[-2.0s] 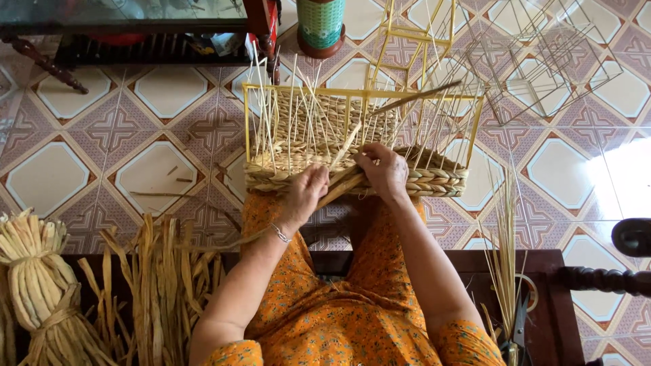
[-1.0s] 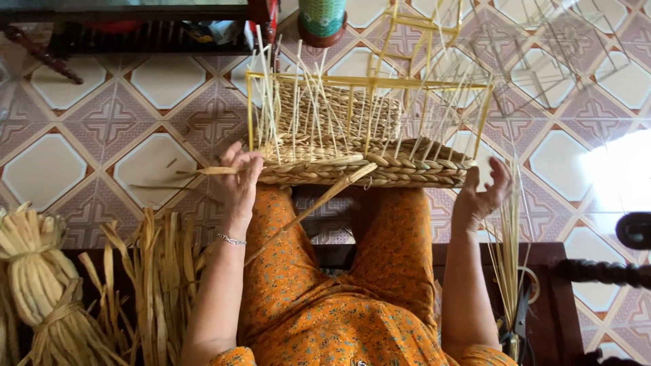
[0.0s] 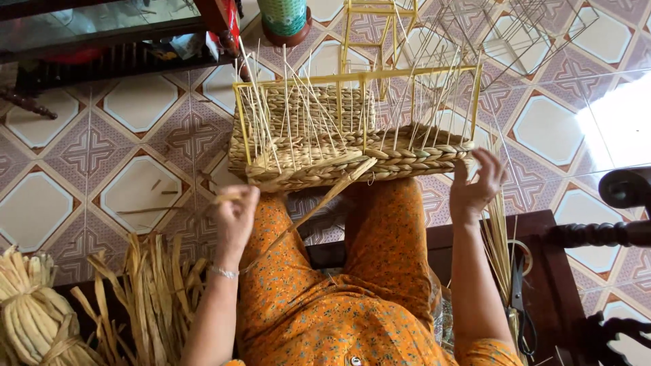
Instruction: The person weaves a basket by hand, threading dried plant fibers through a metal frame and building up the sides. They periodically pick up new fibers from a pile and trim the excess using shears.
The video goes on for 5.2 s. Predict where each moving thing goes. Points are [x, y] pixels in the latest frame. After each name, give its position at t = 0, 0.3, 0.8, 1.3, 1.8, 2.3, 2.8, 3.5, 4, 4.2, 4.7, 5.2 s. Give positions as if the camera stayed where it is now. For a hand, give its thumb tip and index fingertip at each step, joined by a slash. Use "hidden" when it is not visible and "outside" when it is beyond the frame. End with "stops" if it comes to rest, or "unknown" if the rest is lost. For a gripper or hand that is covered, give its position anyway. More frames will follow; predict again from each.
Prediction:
left hand: [251, 188]/[254, 197] [312, 227]/[308, 215] [339, 170]/[341, 167] [337, 154]/[338, 147] [332, 151]/[342, 157] [316, 161]/[316, 153] [324, 182]/[312, 172] [332, 184]/[333, 177] [331, 153]/[328, 124] [333, 149]/[332, 155] [339, 193]/[342, 170] [288, 187]/[283, 189]
right hand: [462, 156]/[478, 148] [375, 170]/[368, 156] [365, 156]/[363, 150] [363, 154]/[362, 147] [363, 155]/[359, 147] [353, 159]/[355, 157] [359, 149]/[374, 128] [350, 163]/[351, 158] [354, 160]/[356, 151] [354, 160]/[354, 149] [349, 163]/[346, 162] [350, 153]/[353, 154]

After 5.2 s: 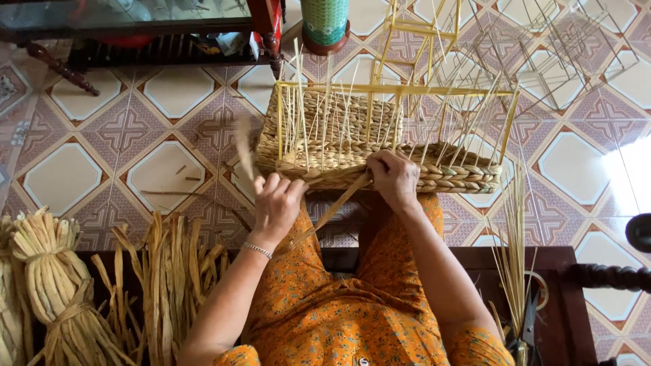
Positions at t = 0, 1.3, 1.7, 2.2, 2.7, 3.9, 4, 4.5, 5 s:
partly woven basket on yellow metal frame: [391, 147] [373, 140] [378, 147] [385, 153] stops
dried plant fiber strand: hidden [182, 268] [217, 213] [280, 181] [292, 194] [293, 154] [294, 145] [285, 149] [313, 186]
left hand: [306, 183]/[301, 185] [198, 245]/[197, 246] [209, 204]/[215, 200] [336, 172]/[334, 160] [356, 172]/[356, 166] [346, 169]/[344, 162] [347, 171]/[345, 164] [350, 173]/[349, 181] [318, 169]/[314, 168]
right hand: [371, 158]/[373, 159] [376, 150]/[381, 150] [373, 160]/[374, 155] [375, 168]/[377, 163] [369, 175]/[373, 169] [359, 170]/[357, 162] [364, 167]/[362, 160] [359, 162]/[356, 156] [352, 164]/[356, 165]

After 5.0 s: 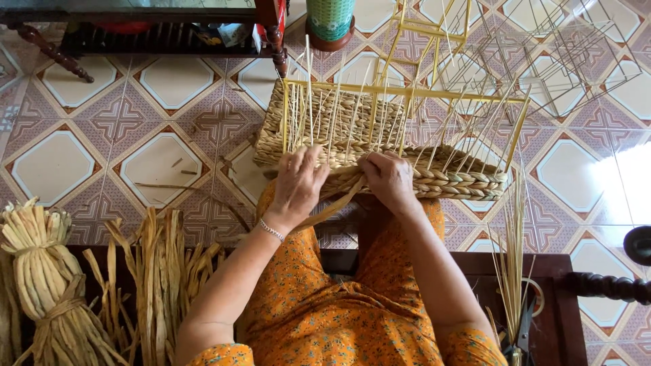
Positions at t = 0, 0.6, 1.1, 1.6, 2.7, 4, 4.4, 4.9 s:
dried plant fiber strand: [320, 183] [309, 180] [293, 148] [307, 122] [317, 176] [264, 145] [260, 144] [302, 176]
left hand: [326, 166]/[323, 165] [327, 204]/[328, 193] [343, 162]/[344, 157] [340, 156]/[344, 156] [314, 182]/[309, 181] [347, 147]/[339, 146] [337, 194]/[343, 189] [305, 178]/[295, 174]
right hand: [360, 163]/[364, 164] [360, 155]/[354, 154] [357, 169]/[354, 162] [361, 164]/[362, 159] [350, 159]/[355, 160] [349, 165]/[347, 160] [342, 160]/[343, 153] [337, 163]/[341, 165]

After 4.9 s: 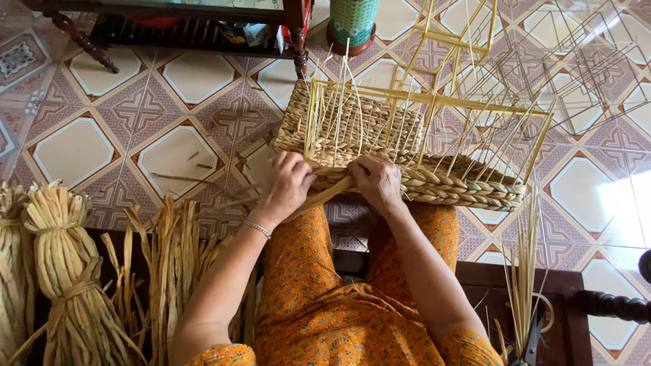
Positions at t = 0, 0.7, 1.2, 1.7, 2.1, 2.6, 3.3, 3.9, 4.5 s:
partly woven basket on yellow metal frame: [419, 157] [414, 155] [453, 162] [447, 167] [449, 163] [451, 161] [453, 161] stops
dried plant fiber strand: [315, 175] [294, 180] [321, 191] [321, 182] [312, 180] [304, 183] [311, 143] [339, 129] [336, 157]
left hand: [318, 177]/[308, 173] [314, 170]/[300, 172] [355, 183]/[342, 186] [346, 172]/[337, 173] [343, 172]/[332, 173] [342, 175]/[332, 171] [364, 160]/[364, 153] [352, 157]/[356, 162] [348, 170]/[363, 174]
right hand: [351, 164]/[354, 167] [517, 192]/[527, 187] [547, 194]/[553, 185] [540, 196]/[546, 187] [473, 186]/[471, 175] [389, 165]/[392, 165] [377, 174]/[376, 168] [382, 165]/[383, 161] [380, 164]/[381, 162]

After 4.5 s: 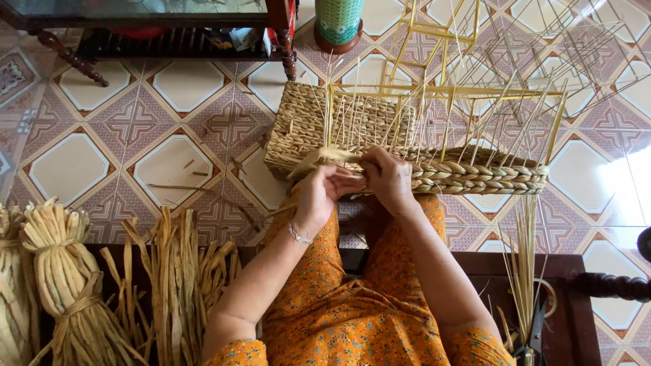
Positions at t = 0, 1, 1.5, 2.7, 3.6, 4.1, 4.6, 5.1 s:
dried plant fiber strand: [320, 156] [309, 175] [309, 178] [319, 174] [300, 171] [309, 166] [313, 186] [300, 175]
left hand: [333, 168]/[348, 171] [330, 196]/[322, 189] [319, 202]/[315, 197] [343, 179]/[338, 168] [324, 203]/[321, 194] [329, 164]/[327, 157] [327, 146]/[328, 131] [281, 155]/[291, 162]
right hand: [365, 159]/[366, 157] [361, 158]/[359, 150] [354, 180]/[349, 164] [350, 164]/[350, 164] [339, 160]/[340, 148] [339, 157]/[341, 161] [332, 157]/[334, 161] [323, 156]/[332, 155]

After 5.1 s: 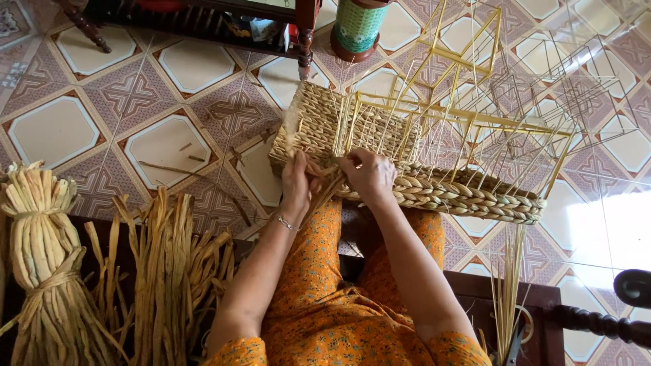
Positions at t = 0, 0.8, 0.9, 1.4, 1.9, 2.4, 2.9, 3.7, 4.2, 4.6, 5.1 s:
partly woven basket on yellow metal frame: [448, 167] [446, 168] [445, 168] [447, 166] [446, 167] [442, 169] [446, 169] [424, 174] [417, 170] [406, 166] [376, 156]
dried plant fiber strand: [315, 175] [305, 167] [304, 165] [300, 169] [304, 167] [301, 166] [306, 153] [385, 159] [363, 202] [366, 196] [397, 181]
left hand: [300, 153]/[308, 161] [323, 172]/[323, 174] [327, 163]/[326, 165] [318, 174]/[317, 179] [328, 200]/[323, 201] [324, 159]/[322, 158] [330, 146]/[327, 139] [324, 147]/[327, 144] [308, 152]/[314, 148] [299, 164]/[301, 162] [294, 189]/[294, 178]
right hand: [341, 159]/[349, 160] [353, 160]/[349, 154] [353, 161]/[350, 153] [352, 162]/[349, 153] [351, 162]/[349, 155] [349, 163]/[346, 156] [339, 162]/[348, 159] [435, 208]/[436, 203] [411, 255]/[419, 250] [419, 255]/[428, 248] [453, 217]/[458, 212]

